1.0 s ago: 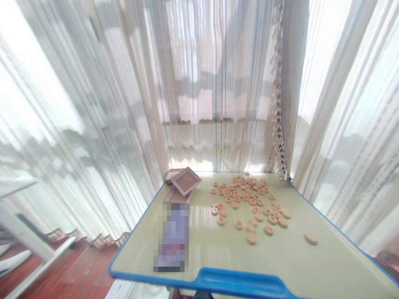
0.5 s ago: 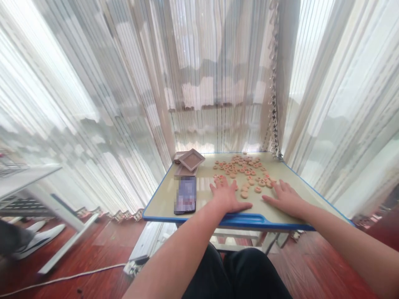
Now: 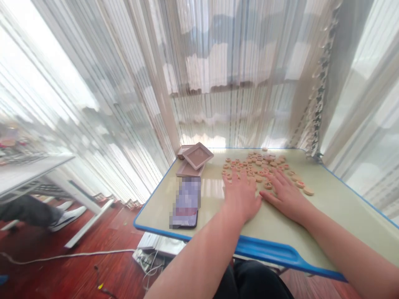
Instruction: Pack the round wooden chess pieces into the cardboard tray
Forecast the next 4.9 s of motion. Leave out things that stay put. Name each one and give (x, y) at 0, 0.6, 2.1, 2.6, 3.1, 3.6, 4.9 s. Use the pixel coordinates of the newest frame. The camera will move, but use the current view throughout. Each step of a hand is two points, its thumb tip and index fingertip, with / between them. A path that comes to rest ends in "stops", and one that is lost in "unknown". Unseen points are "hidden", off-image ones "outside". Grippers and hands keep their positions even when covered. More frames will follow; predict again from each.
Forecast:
shallow white cardboard tray: (198, 155) (198, 155) (198, 155) (198, 155) (201, 155) (199, 157) (265, 218)
left hand: (261, 196)/(252, 180) (263, 204)/(241, 181) (243, 176)/(233, 170) (241, 174)/(231, 171) (193, 145)/(197, 148) (184, 157)/(184, 161) (255, 196)/(245, 193)
right hand: (261, 191)/(263, 174) (261, 193)/(264, 177) (276, 184)/(271, 180) (277, 181)/(272, 173) (241, 182)/(235, 174) (203, 154)/(205, 149) (287, 202)/(302, 219)

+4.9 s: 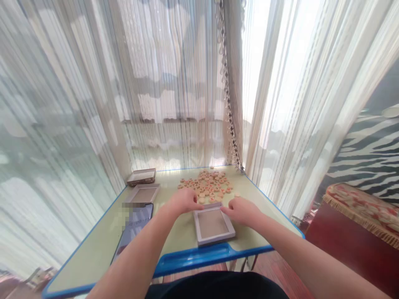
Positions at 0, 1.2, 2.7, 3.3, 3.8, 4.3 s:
left hand: (202, 206)/(195, 206) (181, 198)/(182, 190) (186, 191)/(189, 191) (190, 191)/(191, 193) (180, 184)/(182, 185) (182, 185)/(184, 186)
right hand: (223, 206)/(233, 216) (209, 202)/(208, 205) (209, 202)/(207, 201) (204, 202)/(200, 202) (204, 194)/(202, 195) (205, 195)/(209, 198)

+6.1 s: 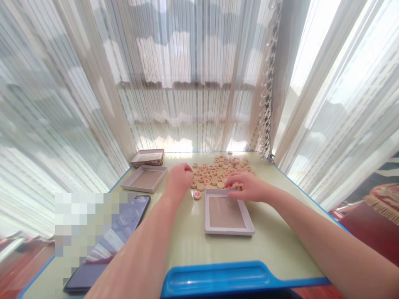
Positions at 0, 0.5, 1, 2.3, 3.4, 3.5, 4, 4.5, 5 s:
shallow white cardboard tray: (228, 213) (224, 205) (229, 206) stops
round wooden chess piece: (197, 195) hidden hidden (218, 176) (220, 177) (219, 179) (220, 180) (219, 193) (216, 196)
left hand: (186, 172)/(192, 171) (199, 191)/(194, 195) (198, 191)/(194, 193) (220, 178)/(220, 177) (218, 175)/(223, 175) (219, 177)/(225, 179) (219, 177)/(222, 180) (208, 180)/(207, 186) (202, 176)/(205, 182)
right hand: (230, 191)/(225, 189) (227, 186)/(222, 187) (230, 187)/(225, 187) (224, 182)/(218, 174) (223, 183)/(220, 174) (223, 185)/(219, 180) (220, 188)/(218, 180) (220, 196)/(217, 193) (219, 197)/(216, 193)

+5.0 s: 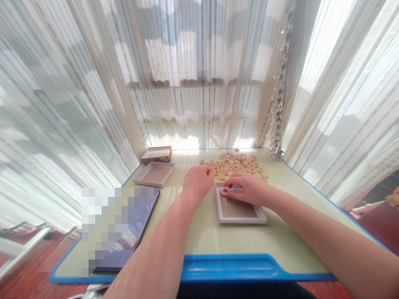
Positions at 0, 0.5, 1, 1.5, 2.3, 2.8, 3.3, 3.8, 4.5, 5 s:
left hand: (210, 173)/(213, 179) (215, 183)/(215, 188) (214, 181)/(213, 186) (216, 182)/(215, 187) (211, 174)/(214, 175) (210, 176)/(210, 174) (210, 174)/(202, 167) (211, 175)/(210, 174) (205, 173)/(203, 175) (225, 173)/(222, 171)
right hand: (226, 193)/(224, 189) (229, 193)/(223, 191) (227, 192)/(222, 192) (225, 190)/(226, 191) (231, 182)/(229, 183) (231, 185)/(228, 185) (233, 183)/(227, 183) (230, 183)/(227, 185) (231, 182)/(228, 185) (231, 178)/(226, 172)

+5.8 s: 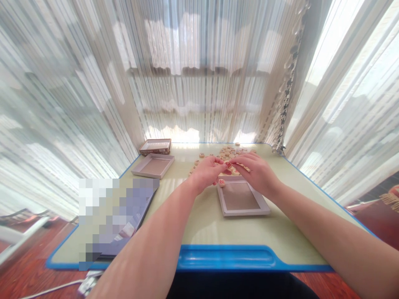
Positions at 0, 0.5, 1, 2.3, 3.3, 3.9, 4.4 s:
round wooden chess piece: (227, 165) (229, 166) (232, 165) (221, 179) (221, 179) (220, 185) (220, 185)
left hand: (232, 164)/(226, 166) (233, 163)/(228, 168) (225, 161)/(224, 166) (218, 172)/(215, 176) (211, 162)/(210, 166) (202, 167)/(200, 162) (214, 175)/(224, 177)
right hand: (235, 165)/(230, 163) (233, 168)/(229, 162) (233, 170)/(230, 162) (226, 181)/(225, 180) (224, 181)/(224, 183) (230, 179)/(227, 182) (234, 177)/(226, 178)

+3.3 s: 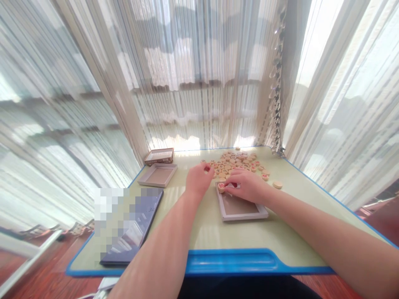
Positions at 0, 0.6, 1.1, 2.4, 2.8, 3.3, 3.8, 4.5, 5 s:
left hand: (211, 168)/(211, 173) (204, 174)/(202, 169) (215, 181)/(225, 183) (211, 179)/(224, 178) (214, 181)/(226, 181) (210, 179)/(221, 177) (215, 174)/(216, 180) (204, 174)/(205, 176) (208, 175)/(206, 175)
right hand: (224, 187)/(225, 188) (231, 184)/(228, 187) (234, 182)/(227, 183) (235, 179)/(233, 176) (237, 170)/(233, 168) (237, 177)/(233, 175) (236, 177)/(235, 176) (238, 178)/(234, 179) (235, 180)/(230, 183)

